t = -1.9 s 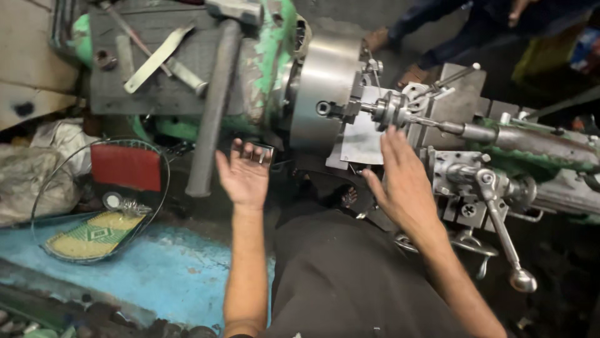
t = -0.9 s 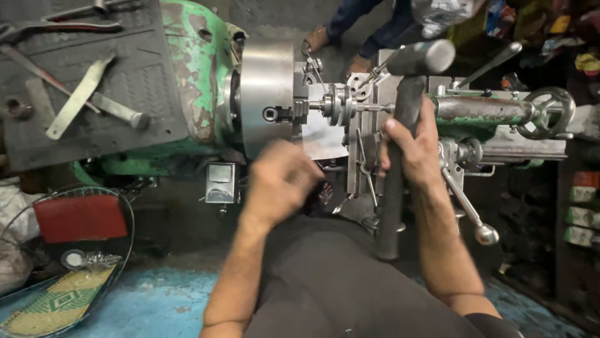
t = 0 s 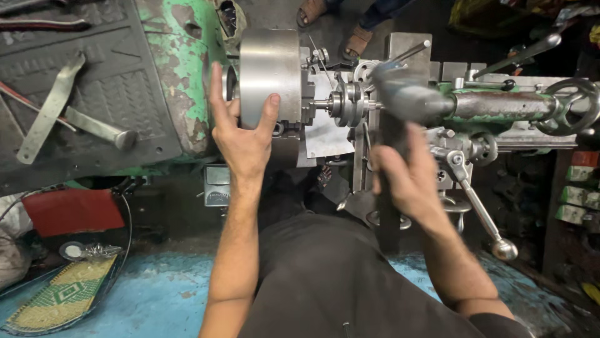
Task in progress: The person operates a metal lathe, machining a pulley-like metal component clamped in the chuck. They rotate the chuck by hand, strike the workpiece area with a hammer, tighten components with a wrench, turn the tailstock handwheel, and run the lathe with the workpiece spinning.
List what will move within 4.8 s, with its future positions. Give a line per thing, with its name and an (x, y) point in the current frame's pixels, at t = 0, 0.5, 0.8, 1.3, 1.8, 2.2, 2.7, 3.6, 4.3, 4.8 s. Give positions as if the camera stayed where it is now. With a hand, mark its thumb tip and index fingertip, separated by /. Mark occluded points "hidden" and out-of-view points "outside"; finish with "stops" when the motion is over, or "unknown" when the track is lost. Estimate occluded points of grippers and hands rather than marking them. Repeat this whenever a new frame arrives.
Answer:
steel sledge hammer: (396, 141) (412, 132) (260, 114) (138, 108) (144, 133) stops
tailstock handwheel: (570, 106) (570, 106) (570, 106) (572, 98) (567, 101) (561, 105) (559, 107) (560, 105) (555, 105) (551, 104)
left hand: (275, 97)/(212, 66) (353, 202)/(334, 153) (269, 180)/(234, 151) (163, 166)/(124, 133) (220, 187)/(195, 184) (201, 193)/(182, 189) (207, 199)/(186, 184) (223, 191)/(190, 180) stops
right hand: (382, 151)/(386, 125) (395, 168)/(369, 144) unknown

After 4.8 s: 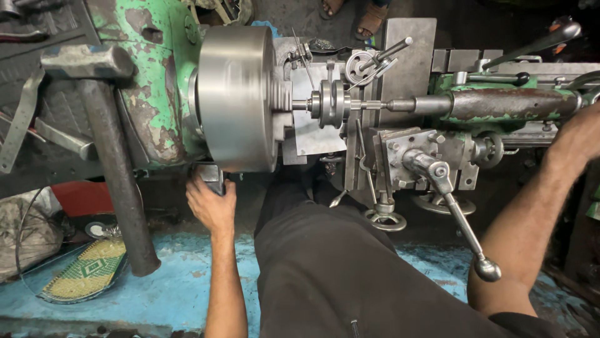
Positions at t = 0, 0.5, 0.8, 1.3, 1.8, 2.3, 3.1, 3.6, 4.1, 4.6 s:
round steel lathe chuck: (239, 99) (239, 99) (239, 99) (250, 107) (259, 81) (256, 87) (244, 97) stops
metal surface gauge with pointer: (300, 53) (300, 53) (300, 53) (300, 53) (299, 46) (308, 26) (302, 27) (298, 35) (298, 40) (297, 40)
left hand: (226, 181)/(195, 171) (227, 182)/(195, 173) (224, 182)/(205, 176) (245, 41)/(238, 18) (241, 2)/(243, 5) (230, 59)/(233, 37) (312, 81)/(305, 59) (313, 78)/(308, 74) (310, 71)/(308, 71) (313, 76)/(310, 75)
right hand: outside/(587, 79) outside/(579, 85) outside/(583, 92) (399, 119)/(386, 93) (303, 53)/(315, 45) (310, 35)/(322, 34) (305, 45)/(318, 39) (290, 62)/(303, 62) (295, 73)/(303, 72) (296, 75)/(305, 75)

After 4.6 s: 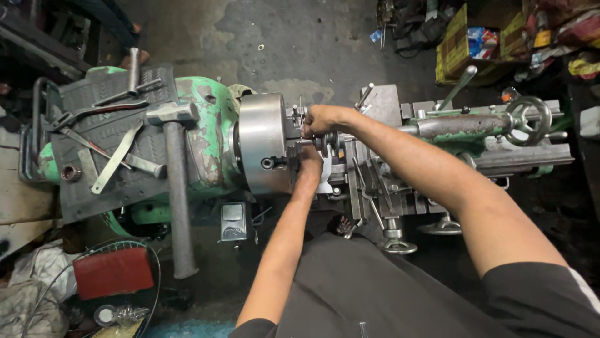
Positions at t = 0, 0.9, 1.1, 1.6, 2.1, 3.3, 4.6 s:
white paper sheet: (324, 174) (324, 174) (324, 174) (326, 174) (315, 161) (312, 180) (313, 182)
left hand: (314, 143)/(311, 144) (313, 144)/(309, 131) (316, 142)/(313, 131) (320, 150)/(313, 136) (324, 176)/(302, 156) (309, 210)/(303, 204) (310, 215)/(304, 207)
right hand: (300, 138)/(307, 138) (295, 102)/(305, 121) (298, 102)/(307, 127) (297, 92)/(312, 114) (306, 97)/(314, 97) (313, 106)/(319, 104) (313, 115)/(321, 110)

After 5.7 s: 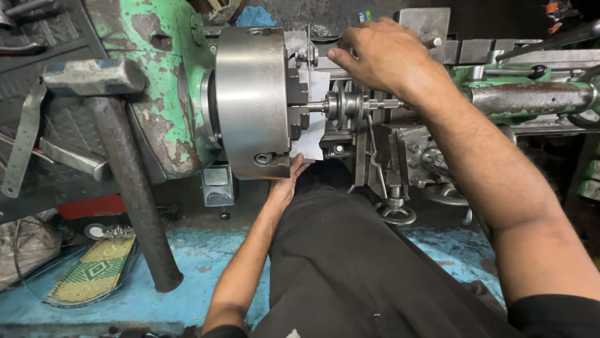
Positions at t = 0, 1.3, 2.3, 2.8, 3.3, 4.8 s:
left hand: (301, 157)/(299, 149) (212, 186)/(201, 178) (234, 194)/(199, 178) (234, 178)/(200, 165) (229, 166)/(195, 153) (215, 155)/(180, 150)
right hand: (332, 56)/(350, 43) (475, 182)/(469, 151) (459, 197)/(477, 184) (464, 169)/(490, 156) outside (533, 162)/(534, 162)

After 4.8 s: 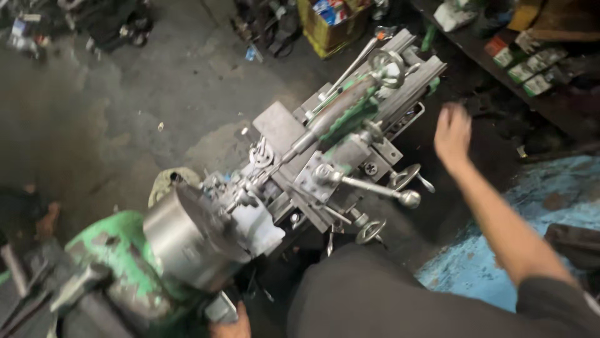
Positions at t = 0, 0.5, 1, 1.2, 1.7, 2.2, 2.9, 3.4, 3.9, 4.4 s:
steel carriage handwheel: (406, 177) (396, 185) (401, 182) (412, 178) (420, 165) (427, 157) (433, 145) (441, 137) (443, 136) (446, 138)
right hand: (434, 114)/(438, 113) (388, 203)/(398, 200) (398, 212)/(405, 216) (404, 202)/(412, 202) (436, 200)/(445, 200) (438, 183)/(448, 182) (408, 176)/(415, 175) (408, 167)/(415, 167) (411, 169)/(418, 170) (472, 169)/(484, 171)

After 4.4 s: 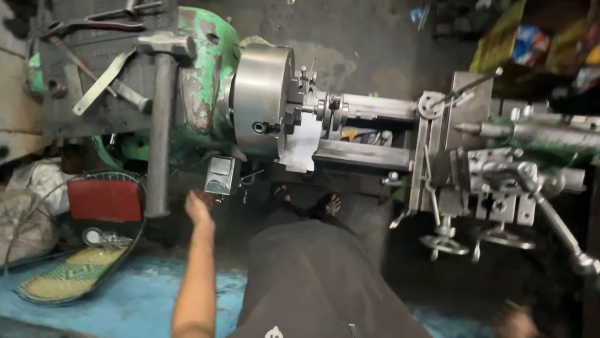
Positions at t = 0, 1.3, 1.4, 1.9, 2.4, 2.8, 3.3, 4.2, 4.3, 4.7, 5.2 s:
small metal sleeve: hidden hidden hidden hidden (380, 133) (375, 104) stops
left hand: (194, 181)/(205, 183) (268, 212)/(269, 206) (266, 209)/(267, 202) (261, 214)/(258, 211) (296, 204)/(299, 197) (270, 76)/(262, 61) (265, 78)/(264, 65) (262, 80)/(262, 67) stops
right hand: (479, 281)/(485, 292) (441, 213)/(441, 207) (475, 216)/(478, 207) (477, 207)/(487, 210) (374, 143)/(381, 127) (371, 112)/(375, 94) (373, 116)/(379, 96) (373, 120)/(380, 100) (373, 119)/(379, 99) (372, 115)/(375, 98) (373, 120)/(377, 101)

